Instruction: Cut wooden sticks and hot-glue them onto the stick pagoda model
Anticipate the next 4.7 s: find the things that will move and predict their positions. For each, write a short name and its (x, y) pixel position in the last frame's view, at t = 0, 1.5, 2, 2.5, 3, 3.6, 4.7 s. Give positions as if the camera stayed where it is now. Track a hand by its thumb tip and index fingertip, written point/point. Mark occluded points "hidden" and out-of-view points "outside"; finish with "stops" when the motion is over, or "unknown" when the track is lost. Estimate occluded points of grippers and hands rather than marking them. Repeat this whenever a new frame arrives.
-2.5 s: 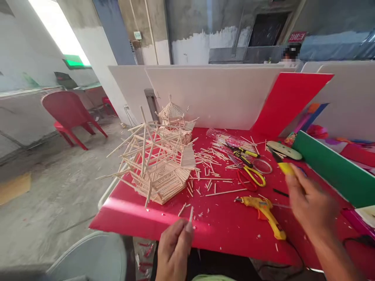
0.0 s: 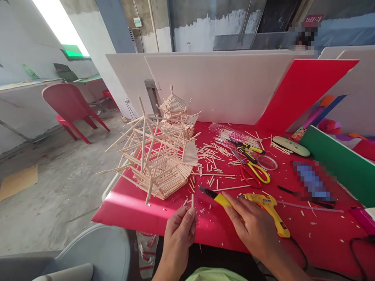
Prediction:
yellow utility knife: (225, 202) (222, 216) (225, 213) (227, 210) (226, 215) (226, 215) (229, 208)
short wooden stick: (192, 205) (198, 203) (201, 205) (203, 204) (201, 206) (202, 204) (199, 205)
left hand: (197, 208)/(193, 219) (201, 207)/(200, 216) (199, 211)/(200, 229) (200, 209)/(199, 228) (199, 211)/(200, 224) (203, 208)/(202, 219) (198, 204)/(194, 220)
right hand: (229, 211)/(223, 194) (224, 224)/(216, 204) (228, 221)/(221, 202) (230, 217)/(223, 198) (229, 221)/(221, 201) (228, 224)/(220, 204) (236, 213)/(228, 193)

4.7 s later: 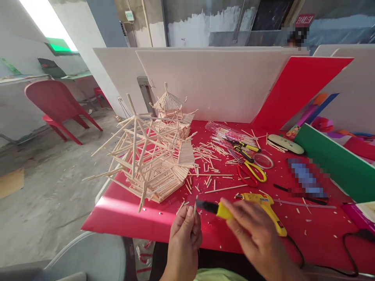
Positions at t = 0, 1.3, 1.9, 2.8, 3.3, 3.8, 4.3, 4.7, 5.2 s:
yellow utility knife: (226, 212) (238, 191) (234, 199) (219, 212) (214, 209) stops
short wooden stick: (195, 209) (194, 223) (191, 212) (186, 206) (190, 199) (183, 190) (177, 180) stops
left hand: (194, 209)/(190, 225) (189, 220)/(190, 242) (191, 213)/(188, 232) (188, 206)/(189, 221) (191, 203)/(191, 214) (178, 192)/(183, 199) (177, 179)/(174, 194) (177, 175)/(175, 190) (176, 175)/(175, 191)
right hand: (233, 216)/(225, 196) (239, 200)/(237, 184) (234, 205)/(229, 188) (221, 215)/(219, 201) (199, 214)/(192, 207) (191, 197)/(186, 192) (185, 185)/(181, 183) stops

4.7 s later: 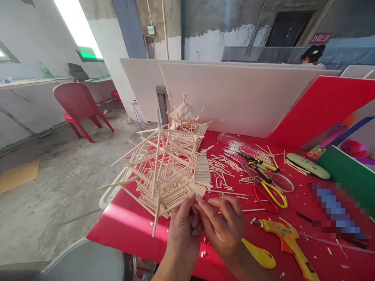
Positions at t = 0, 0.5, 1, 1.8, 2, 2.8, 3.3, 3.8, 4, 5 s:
yellow utility knife: (248, 247) (248, 247) (248, 247) (248, 247) (248, 247) (263, 265) (263, 262) (252, 272) (250, 268) (280, 224)
short wooden stick: (195, 197) (195, 198) (195, 196) (194, 198) (194, 199) (217, 243) (211, 239) (210, 238) (210, 236) (226, 269)
left hand: (196, 194)/(191, 210) (195, 194)/(191, 211) (195, 192)/(192, 209) (194, 193)/(192, 209) (194, 198)/(194, 213) (225, 250)/(214, 245) (216, 248)/(211, 243) (217, 249)/(211, 247) (217, 249)/(212, 248) (224, 274)/outside
right hand: (203, 205)/(199, 200) (204, 205)/(199, 201) (204, 205)/(199, 201) (205, 205)/(198, 201) (205, 207)/(199, 203) (245, 253)/(248, 234) (254, 261)/(250, 236) (243, 267)/(238, 241) (243, 267)/(237, 240) (279, 234)/(278, 212)

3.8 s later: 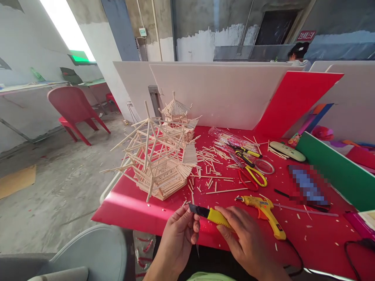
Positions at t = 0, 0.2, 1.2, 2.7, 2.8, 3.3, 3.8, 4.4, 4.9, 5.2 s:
yellow utility knife: (219, 218) (218, 216) (245, 188) (229, 205) (236, 202) (224, 221) (223, 221) (221, 217) (220, 219) (219, 220)
short wooden stick: (193, 205) (194, 203) (204, 224) (201, 218) (196, 214) (195, 212) (194, 213) (197, 211) (195, 207) (195, 207)
left hand: (197, 210)/(195, 212) (197, 210)/(195, 213) (202, 225)/(201, 238) (200, 224)/(200, 233) (198, 222)/(198, 232) (196, 215)/(195, 227) (196, 216)/(197, 228) (199, 217)/(198, 229) (198, 212)/(197, 220) (198, 211)/(196, 222)
right hand: (220, 226)/(217, 208) (221, 226)/(217, 208) (250, 200)/(249, 183) (233, 214)/(228, 196) (236, 212)/(231, 194) (230, 226)/(222, 205) (228, 226)/(220, 205) (226, 221)/(219, 203) (222, 228)/(215, 209) (223, 228)/(215, 209)

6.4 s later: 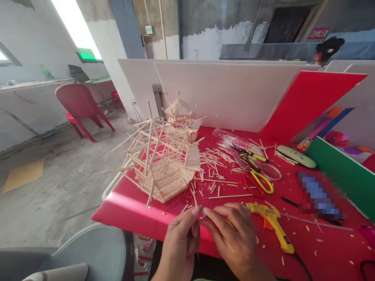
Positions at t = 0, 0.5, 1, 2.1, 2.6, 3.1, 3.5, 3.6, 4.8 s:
yellow utility knife: (226, 224) (226, 224) (226, 224) (226, 224) (226, 224) (226, 224) (226, 224) (226, 224) (233, 234)
short wooden stick: (196, 203) (188, 196) (187, 193) (184, 182) (185, 181) (184, 182) (187, 190) (187, 197) (203, 216)
left hand: (197, 207)/(196, 229) (189, 202)/(188, 218) (186, 198)/(186, 207) (183, 175)/(180, 192) (183, 176)/(180, 193) (183, 176)/(181, 193) (185, 189)/(186, 200) (188, 197)/(189, 203) (205, 223)/(201, 228)
right hand: (209, 218)/(206, 210) (196, 206)/(188, 197) (194, 198)/(190, 196) (190, 185)/(188, 185) (189, 185)/(189, 187) (189, 186)/(189, 187) (193, 196)/(192, 198) (195, 203)/(194, 205) (236, 242)/(227, 218)

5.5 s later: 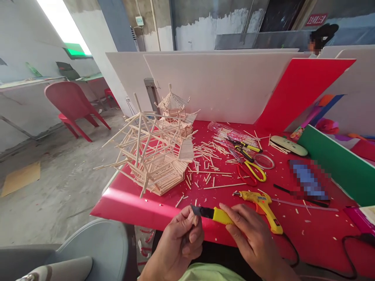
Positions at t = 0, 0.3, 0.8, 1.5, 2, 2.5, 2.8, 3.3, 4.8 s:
yellow utility knife: (223, 217) (222, 220) (222, 218) (220, 222) (218, 218) (230, 201) (217, 223) (216, 220) (224, 206)
short wooden stick: (195, 211) (195, 212) (192, 206) (194, 212) (190, 208) (190, 210) (191, 213) (193, 211) (177, 187)
left hand: (197, 217)/(194, 226) (194, 220)/(193, 227) (195, 213)/(192, 215) (195, 216)/(194, 221) (194, 212)/(191, 221) (193, 219)/(188, 226) (193, 226)/(192, 226) (194, 220)/(191, 227) (175, 191)/(178, 205)
right hand: (228, 225)/(219, 205) (230, 224)/(222, 202) (228, 227)/(220, 206) (226, 230)/(215, 211) (228, 225)/(218, 205) (237, 209)/(231, 190) (223, 229)/(212, 211) (224, 226)/(214, 208) (186, 194)/(180, 190)

